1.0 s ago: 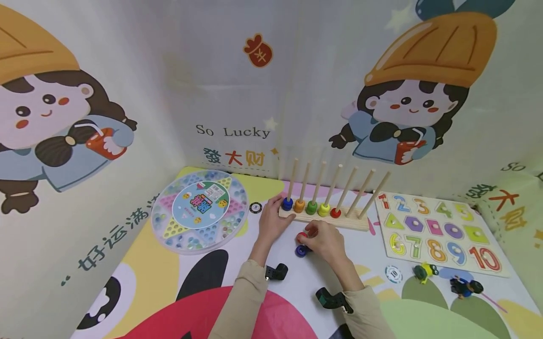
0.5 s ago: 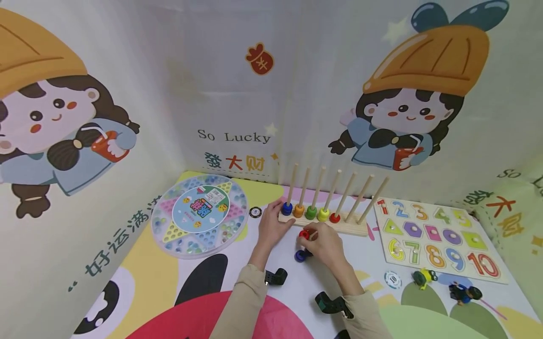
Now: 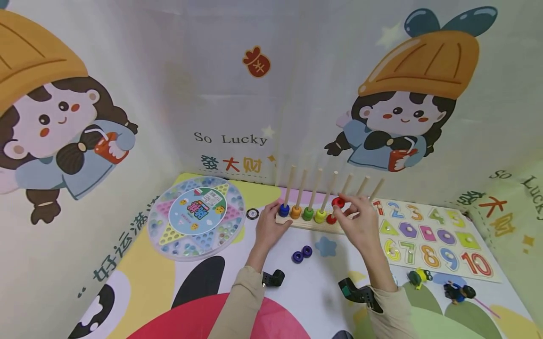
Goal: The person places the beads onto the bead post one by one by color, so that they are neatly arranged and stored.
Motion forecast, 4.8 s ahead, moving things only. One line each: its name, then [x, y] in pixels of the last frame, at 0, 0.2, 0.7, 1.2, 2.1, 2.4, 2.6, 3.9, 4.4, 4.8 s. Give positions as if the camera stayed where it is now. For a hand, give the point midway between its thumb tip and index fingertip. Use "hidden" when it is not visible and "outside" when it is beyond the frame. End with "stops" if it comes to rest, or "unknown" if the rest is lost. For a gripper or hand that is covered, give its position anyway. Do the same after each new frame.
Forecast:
red wooden bead: [338, 202] [352, 188] [353, 171] [334, 215] stops
purple wooden bead: [307, 251] [307, 251] [307, 251] [307, 251] [307, 251] [308, 249] [317, 239] [364, 181] [369, 174] [345, 221]
right hand: [338, 202] [355, 187] [356, 169] [353, 185] [307, 255] [308, 253] [317, 242] [367, 181] [373, 174] [372, 177]

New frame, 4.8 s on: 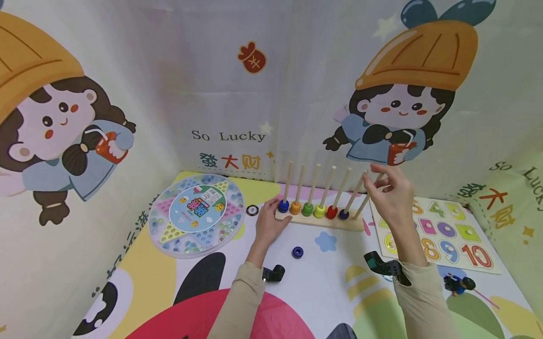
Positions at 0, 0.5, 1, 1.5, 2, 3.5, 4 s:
purple wooden bead: [297, 251] [297, 251] [297, 251] [300, 252] [321, 232] [369, 170] [346, 213]
right hand: [371, 172] [319, 232] [296, 258] [298, 256] [321, 235] [371, 170] [369, 171]

